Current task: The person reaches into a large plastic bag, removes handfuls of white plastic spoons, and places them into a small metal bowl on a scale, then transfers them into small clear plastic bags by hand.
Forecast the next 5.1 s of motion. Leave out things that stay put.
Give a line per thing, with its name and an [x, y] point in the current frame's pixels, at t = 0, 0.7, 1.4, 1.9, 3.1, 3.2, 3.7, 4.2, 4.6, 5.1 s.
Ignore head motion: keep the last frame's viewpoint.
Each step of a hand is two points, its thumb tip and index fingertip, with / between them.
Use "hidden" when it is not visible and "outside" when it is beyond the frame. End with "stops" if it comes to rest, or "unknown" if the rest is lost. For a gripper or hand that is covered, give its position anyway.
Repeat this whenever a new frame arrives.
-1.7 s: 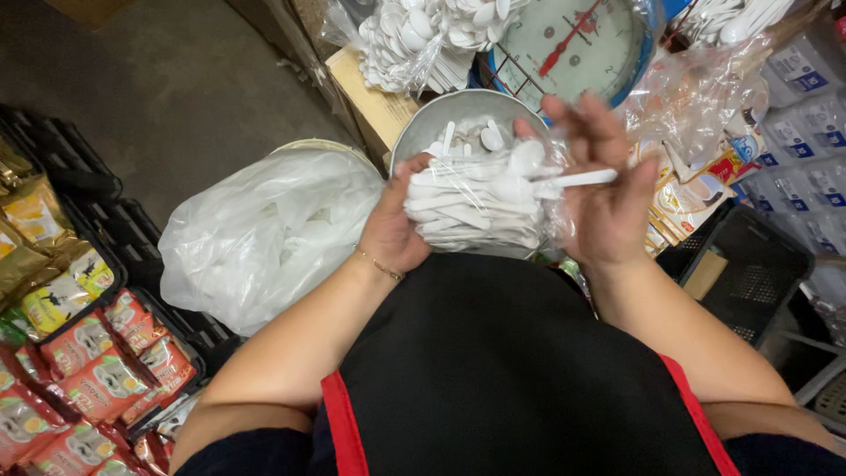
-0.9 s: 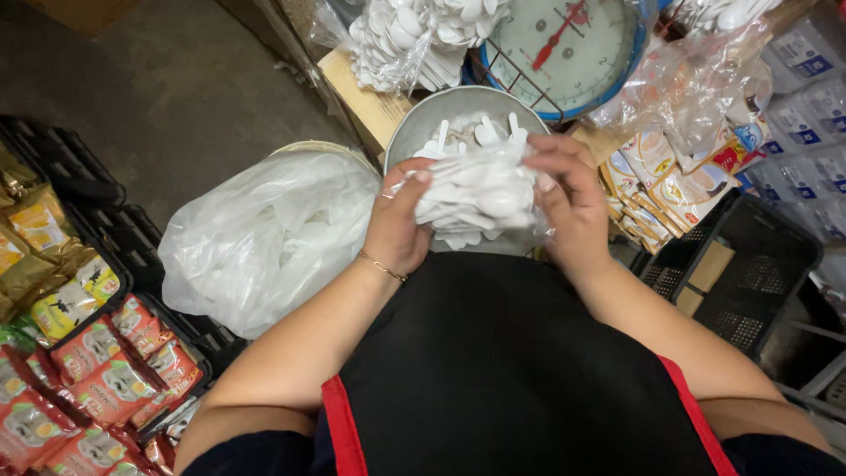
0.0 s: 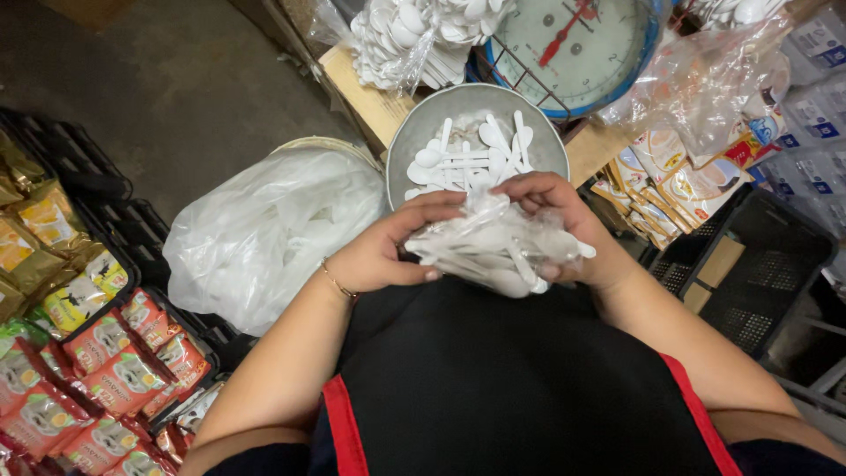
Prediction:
small clear plastic bag of white spoons: [492, 246] [487, 197] [485, 194] [468, 197] [464, 184] [463, 182] [455, 179] [462, 168] [457, 164] [456, 162]
left hand: [431, 278]/[457, 206] [429, 161]/[435, 154] [460, 176]/[459, 169] [415, 228]/[422, 206] [397, 200]/[408, 184] [397, 195]/[402, 183] [408, 206]/[422, 176] [440, 203]/[445, 188] stops
right hand: [544, 272]/[512, 191] [567, 164]/[557, 168] [532, 157]/[518, 172] [516, 183]/[520, 188] [531, 198]/[529, 175] [528, 198]/[531, 176] [472, 214]/[491, 180] [467, 222]/[475, 200] [467, 204]/[475, 198] [457, 201]/[464, 195]

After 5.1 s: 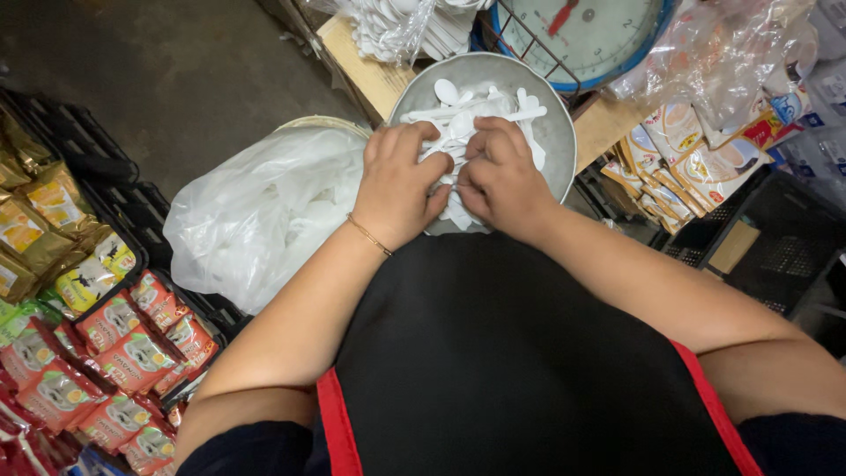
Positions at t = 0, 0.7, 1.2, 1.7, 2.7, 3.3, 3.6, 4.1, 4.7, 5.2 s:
small clear plastic bag of white spoons: [459, 145] [467, 146] [477, 146] [469, 146] [455, 135] [455, 135] [456, 132] [468, 140] [466, 144] [474, 129]
left hand: [445, 191]/[445, 168] [430, 194]/[418, 179] [455, 191]/[452, 109] [441, 206]/[443, 119] [435, 185]/[430, 173] [438, 184]/[429, 171] [442, 187]/[435, 169] [448, 198]/[439, 156] [481, 192]/[433, 84] [472, 157]/[454, 99]
right hand: [461, 187]/[468, 180] [503, 166]/[532, 124] [511, 171]/[539, 116] [496, 177]/[499, 123] [458, 188]/[464, 180] [460, 185]/[467, 179] [459, 189]/[464, 179] [503, 155]/[528, 115] [477, 126]/[482, 85] [511, 125]/[507, 92]

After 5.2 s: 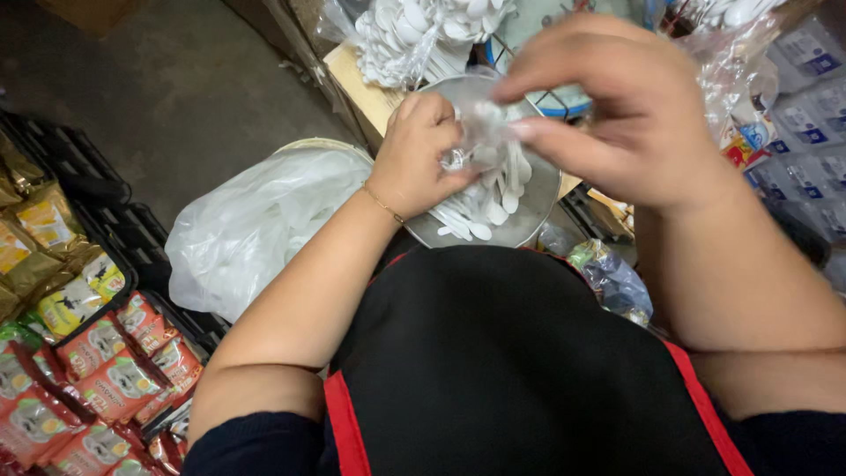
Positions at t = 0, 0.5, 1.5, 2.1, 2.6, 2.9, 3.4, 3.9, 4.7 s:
small clear plastic bag of white spoons: [481, 143] [453, 122] [413, 119] [460, 217] [443, 225] [460, 220] [463, 181] [454, 171] [455, 164]
handful of white plastic spoons: hidden [526, 121] [452, 145] [490, 118] [461, 141] [495, 110] [541, 95] hidden hidden
left hand: [476, 171]/[460, 117] [425, 111]/[403, 78] [400, 84]/[399, 64] [433, 282]/[449, 223] [387, 248]/[407, 227] [405, 251]/[456, 181] [455, 181]/[478, 129] [434, 177]/[465, 127] [457, 207]/[448, 123]
right hand: [521, 136]/[518, 107] [526, 156]/[544, 93] [472, 182]/[477, 108] [480, 165]/[491, 96] [481, 170]/[478, 132] [482, 146]/[488, 100] [467, 159]/[483, 87] [486, 162]/[487, 110] [471, 157]/[459, 133]

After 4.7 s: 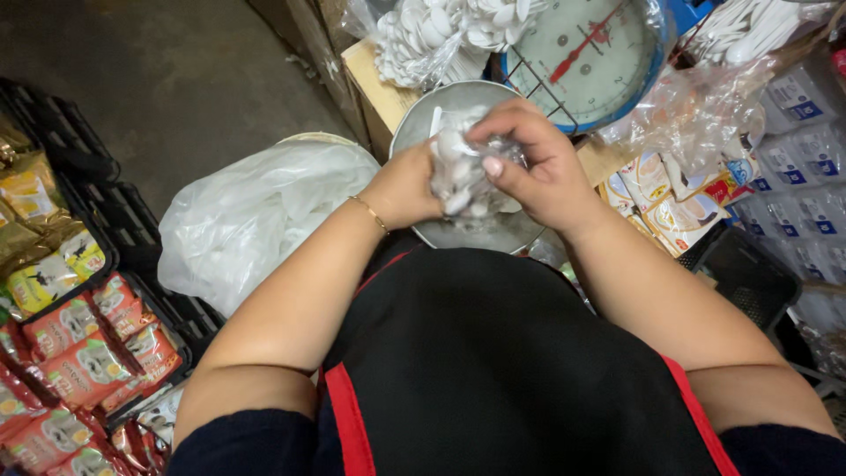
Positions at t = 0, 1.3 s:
small clear plastic bag of white spoons: [469, 172] [485, 184]
left hand: [465, 215]/[464, 130] [487, 214]/[498, 138]
right hand: [488, 167]/[480, 141] [488, 198]/[486, 167]

